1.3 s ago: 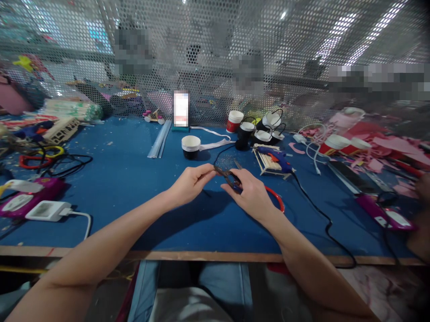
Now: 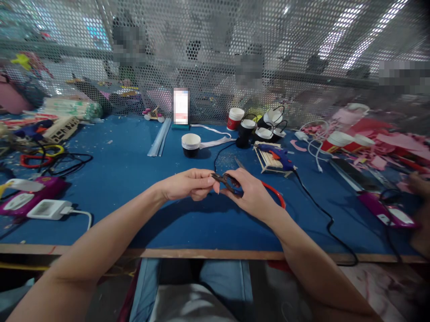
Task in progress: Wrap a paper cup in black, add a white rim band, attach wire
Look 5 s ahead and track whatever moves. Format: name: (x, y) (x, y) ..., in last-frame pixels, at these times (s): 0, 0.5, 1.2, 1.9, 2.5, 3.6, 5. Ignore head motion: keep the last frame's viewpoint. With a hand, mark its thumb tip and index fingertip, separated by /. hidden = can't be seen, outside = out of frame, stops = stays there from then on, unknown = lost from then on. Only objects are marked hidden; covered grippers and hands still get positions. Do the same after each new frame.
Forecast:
dark-handled pliers: (226, 182) (225, 178) (225, 178) (225, 180) (226, 177) (230, 176) (234, 166)
thin silver wire: hidden (212, 172) (212, 172) (212, 172) (211, 170) (205, 178) hidden
left hand: (216, 180)/(216, 191) (214, 174)/(216, 185) (215, 175)/(218, 185) (214, 174)/(216, 184) (214, 172)/(216, 181) (211, 173)/(217, 178) (222, 156)/(218, 158)
right hand: (223, 189)/(224, 177) (220, 190)/(223, 173) (221, 189)/(223, 174) (221, 187)/(223, 175) (220, 189)/(223, 174) (223, 185)/(222, 172) (227, 172)/(228, 167)

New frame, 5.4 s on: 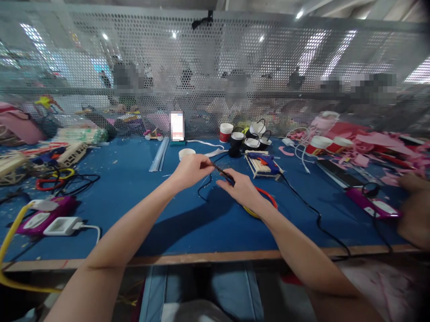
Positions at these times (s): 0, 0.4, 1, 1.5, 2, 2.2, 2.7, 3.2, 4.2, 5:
dark-handled pliers: (224, 174) (232, 167) (225, 177) (225, 177) (225, 179) (225, 177) (227, 178) (226, 176) stops
thin silver wire: hidden (217, 164) (215, 174) (217, 173) (210, 182) (211, 183) (209, 183) (214, 177) (211, 180) (212, 175)
left hand: (213, 168)/(210, 172) (221, 188)/(213, 188) (213, 172)/(213, 181) (214, 172)/(210, 175) (214, 172)/(212, 180) (216, 174)/(208, 179) (213, 172)/(214, 180) (215, 173)/(214, 179) (215, 174)/(207, 176) (211, 172)/(207, 177)
right hand: (218, 181)/(219, 177) (224, 172)/(225, 173) (217, 183)/(217, 179) (218, 180)/(220, 180) (216, 185)/(216, 183) (217, 182)/(219, 181) (219, 182)/(219, 182) (220, 180)/(221, 180) (217, 186)/(217, 183) (220, 182)/(221, 182)

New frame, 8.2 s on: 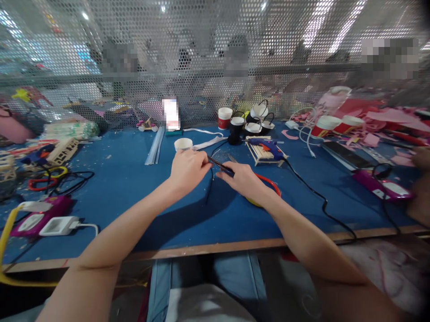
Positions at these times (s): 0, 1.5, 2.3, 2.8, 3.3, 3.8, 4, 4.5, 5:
left hand: (211, 163)/(204, 168) (214, 160)/(213, 167) (212, 164)/(205, 168) (212, 161)/(211, 170) (213, 160)/(212, 168) (209, 163)/(203, 169) (211, 160)/(210, 168) (211, 164)/(208, 168) (206, 163)/(202, 168)

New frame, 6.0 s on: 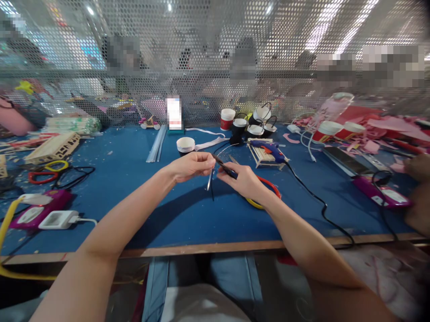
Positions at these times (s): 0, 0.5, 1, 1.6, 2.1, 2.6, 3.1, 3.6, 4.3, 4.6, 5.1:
dark-handled pliers: (225, 167) (228, 162) (239, 153) (228, 164) (227, 169) (226, 167) (227, 167) (228, 166) (228, 164) (228, 165) (224, 168)
thin silver wire: (214, 164) (219, 155) (227, 150) (217, 157) (216, 161) (214, 161) (215, 161) (216, 158) stops
thin black cord: (212, 181) (212, 181) (198, 166) (194, 180) stops
left hand: (217, 162)/(209, 169) (212, 161)/(214, 163) (202, 171)/(198, 174) (210, 156)/(212, 163) (212, 164)/(215, 172) (213, 164)/(208, 171) (216, 168)/(208, 173) (211, 163)/(209, 172) (214, 163)/(209, 167) stops
right hand: (219, 175)/(219, 175) (222, 170)/(223, 172) (228, 162)/(230, 165) (221, 171)/(222, 170) (219, 175)/(219, 174) (219, 173)/(222, 173) (221, 173)/(222, 172) (221, 172)/(222, 173) (219, 175)/(223, 169) (219, 175)/(222, 168) (217, 177)/(221, 174)

